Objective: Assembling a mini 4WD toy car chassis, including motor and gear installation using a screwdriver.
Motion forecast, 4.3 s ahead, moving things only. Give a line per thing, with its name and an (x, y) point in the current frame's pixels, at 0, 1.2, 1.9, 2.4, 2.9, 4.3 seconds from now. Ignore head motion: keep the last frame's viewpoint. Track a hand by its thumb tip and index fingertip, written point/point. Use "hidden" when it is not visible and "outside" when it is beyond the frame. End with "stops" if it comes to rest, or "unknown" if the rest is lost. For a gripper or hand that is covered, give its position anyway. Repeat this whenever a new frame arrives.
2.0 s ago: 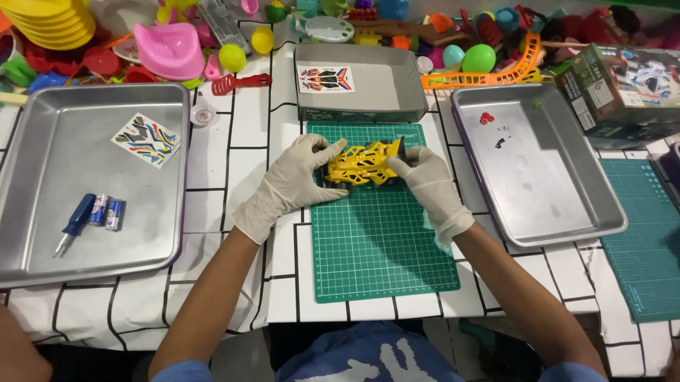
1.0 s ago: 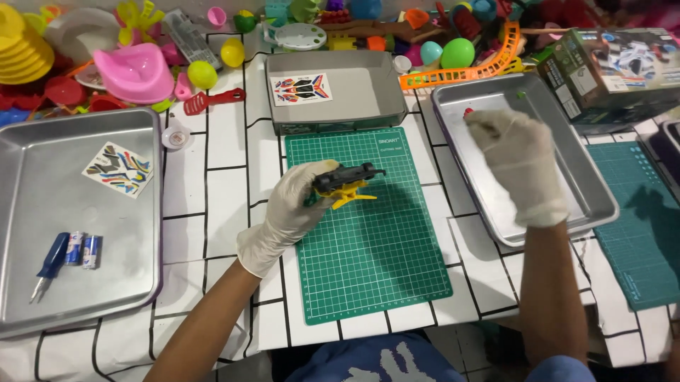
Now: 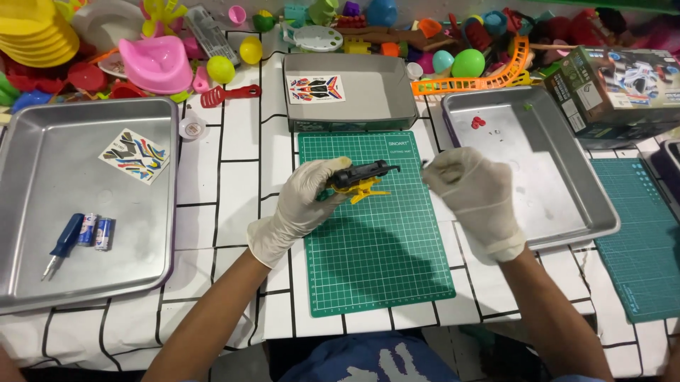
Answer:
yellow and black toy car: (358, 180) (358, 195) (370, 201) (363, 200) (361, 200) (355, 187)
left hand: (356, 188)/(350, 160) (361, 205)/(358, 178) (359, 201)/(358, 182) (359, 205)/(354, 179) (360, 207)/(357, 179) (358, 195)/(350, 167)
right hand: (422, 172)/(431, 165) (372, 189)/(384, 166) (373, 206)/(375, 170) (366, 205)/(370, 195) (365, 202)/(371, 195) (373, 190)/(368, 187)

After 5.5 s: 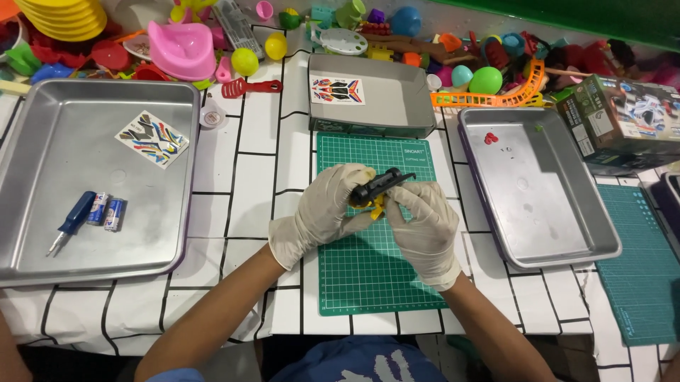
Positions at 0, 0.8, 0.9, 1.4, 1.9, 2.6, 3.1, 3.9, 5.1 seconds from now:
yellow and black toy car: (375, 191) (369, 191) (369, 191) (370, 191) (362, 198) (367, 203) (365, 199) (366, 193) (375, 209)
small red guide roller: (495, 139) (495, 139) (495, 139) (495, 139) (495, 139) (495, 139) (495, 139) (495, 139) (485, 160)
left hand: (384, 208)/(375, 174) (384, 204)/(368, 176) (383, 200)/(367, 172) (379, 204)/(369, 170) (379, 208)/(365, 176) (383, 220)/(371, 183) (380, 212)/(368, 176) (394, 187)/(370, 157) (363, 228)/(381, 181)
right hand: (395, 190)/(389, 196) (383, 192)/(381, 190) (386, 193)/(385, 193) (386, 192)/(382, 193) (373, 194)/(373, 178) (370, 204)/(378, 191) (370, 200)/(377, 180) (515, 156)/(517, 155) (486, 168)/(479, 149)

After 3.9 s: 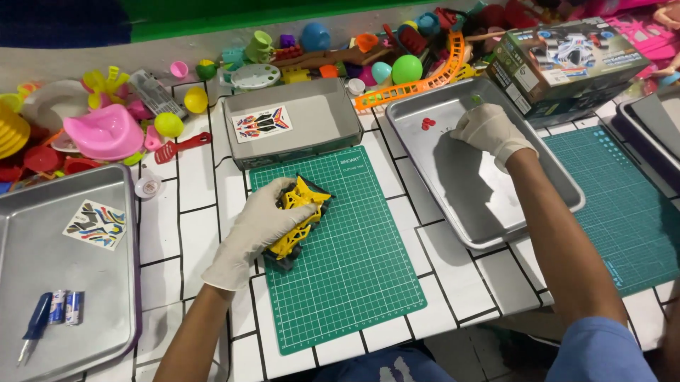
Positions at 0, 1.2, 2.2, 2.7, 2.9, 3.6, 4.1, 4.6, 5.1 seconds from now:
yellow and black toy car: (296, 221) (312, 232) stops
small red guide roller: (432, 123) (402, 155) (356, 217) hidden hidden hidden (349, 259) stops
left hand: (317, 209)/(295, 183) (304, 255)/(313, 202) (308, 253)/(301, 202) stops
right hand: (455, 133)/(458, 131) (407, 162)/(394, 146) (359, 224)/(356, 206) (359, 218)/(353, 211) (359, 216)/(353, 211) (360, 219)/(354, 210) (359, 262)/(353, 252) (353, 268)/(353, 254) (351, 260)/(349, 254)

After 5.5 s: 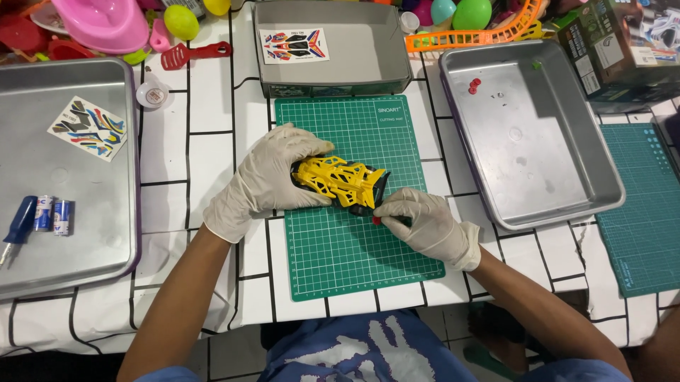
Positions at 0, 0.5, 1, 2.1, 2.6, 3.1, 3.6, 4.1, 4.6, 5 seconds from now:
yellow and black toy car: (340, 181) (339, 182) (339, 183) (338, 182) (339, 182) (338, 188) (336, 194) (340, 194) stops
small red guide roller: (377, 220) (374, 220) (374, 222) (376, 221) (365, 234) stops
small red guide roller: (472, 90) (472, 90) (472, 90) (472, 90) (472, 90) (472, 90) (434, 140) (395, 191) stops
left hand: (334, 204)/(333, 148) (335, 205)/(332, 147) (334, 204)/(331, 149) (335, 204)/(332, 148) (333, 207)/(332, 145) (323, 207)/(336, 154) (318, 225)/(336, 157) (329, 229)/(342, 150) stops
right hand: (382, 215)/(378, 214) (379, 218)/(374, 216) (376, 221)/(374, 218) (379, 217)/(376, 214) (394, 215)/(390, 207) (478, 93)/(478, 87) (487, 71)/(482, 81) (396, 191)/(395, 182) (391, 197)/(389, 188) (395, 196)/(390, 187)

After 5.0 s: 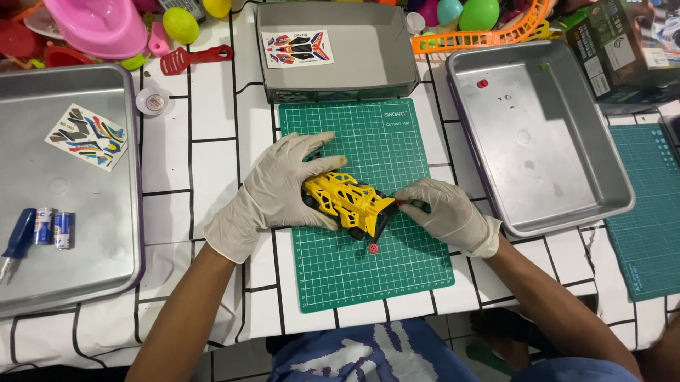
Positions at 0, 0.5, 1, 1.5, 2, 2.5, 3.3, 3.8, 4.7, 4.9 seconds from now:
yellow and black toy car: (348, 203) (349, 202) (347, 204) (344, 203) (357, 222) stops
small red guide roller: (373, 248) (373, 248) (373, 248) (370, 254) (335, 275) stops
small red guide roller: (399, 203) (400, 201) (400, 205) (398, 208) (391, 265) stops
small red guide roller: (482, 83) (482, 83) (482, 83) (482, 86) (453, 106) (376, 169) stops
small red guide roller: hidden hidden hidden hidden hidden (483, 86) (483, 86) (481, 85) (328, 178) (325, 177)
left hand: (338, 238)/(346, 160) (338, 238)/(347, 158) (335, 234)/(341, 148) (309, 214)/(304, 166) (336, 202)/(354, 170) (344, 205)/(339, 169) (346, 207)/(341, 171) (338, 203)/(335, 173) (329, 189)/(329, 175) (328, 181)/(325, 174)
right hand: (402, 204)/(397, 195) (397, 204)/(397, 192) (501, 94)/(498, 104) (489, 86)/(482, 82) (447, 118)/(444, 102) (376, 174)/(373, 163) (386, 173)/(380, 159) (483, 90)/(484, 82) (333, 180)/(326, 171) (330, 181)/(323, 172)

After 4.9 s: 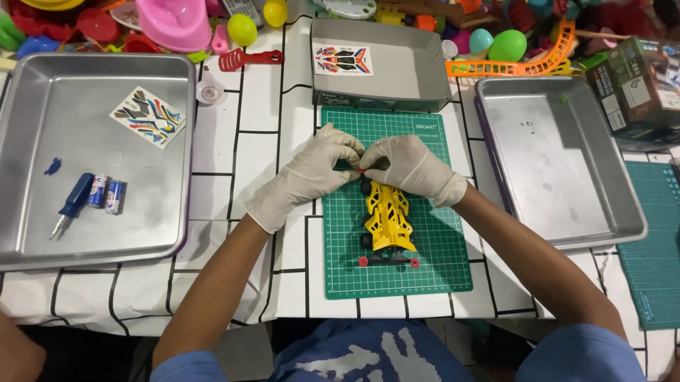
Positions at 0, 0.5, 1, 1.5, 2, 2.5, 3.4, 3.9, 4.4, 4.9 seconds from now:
yellow and black toy car: (388, 218) (387, 215) (390, 214) (390, 214) (390, 214) (393, 211) (391, 211) (390, 210) (390, 210) (386, 202)
tiny metal screw: (530, 133) (530, 133) (530, 133) (527, 130) (479, 145) (412, 166) (414, 163) (411, 165) (417, 161) (417, 161)
left hand: (360, 178)/(358, 171) (357, 179)/(358, 167) (359, 160)/(371, 145) (366, 159)/(371, 140) (387, 158)/(382, 135) (392, 215)/(387, 159) (390, 214)/(386, 162) (389, 215)/(385, 162) (390, 214)/(385, 162) (385, 200)/(376, 159)
right hand: (364, 175)/(359, 167) (362, 175)/(357, 167) (555, 113)/(540, 111) (531, 134)/(526, 131) (489, 132)/(484, 127) (412, 169)/(410, 164) (416, 167)/(413, 160) (411, 171)/(409, 167) (442, 154)/(439, 148) (561, 121)/(551, 123)

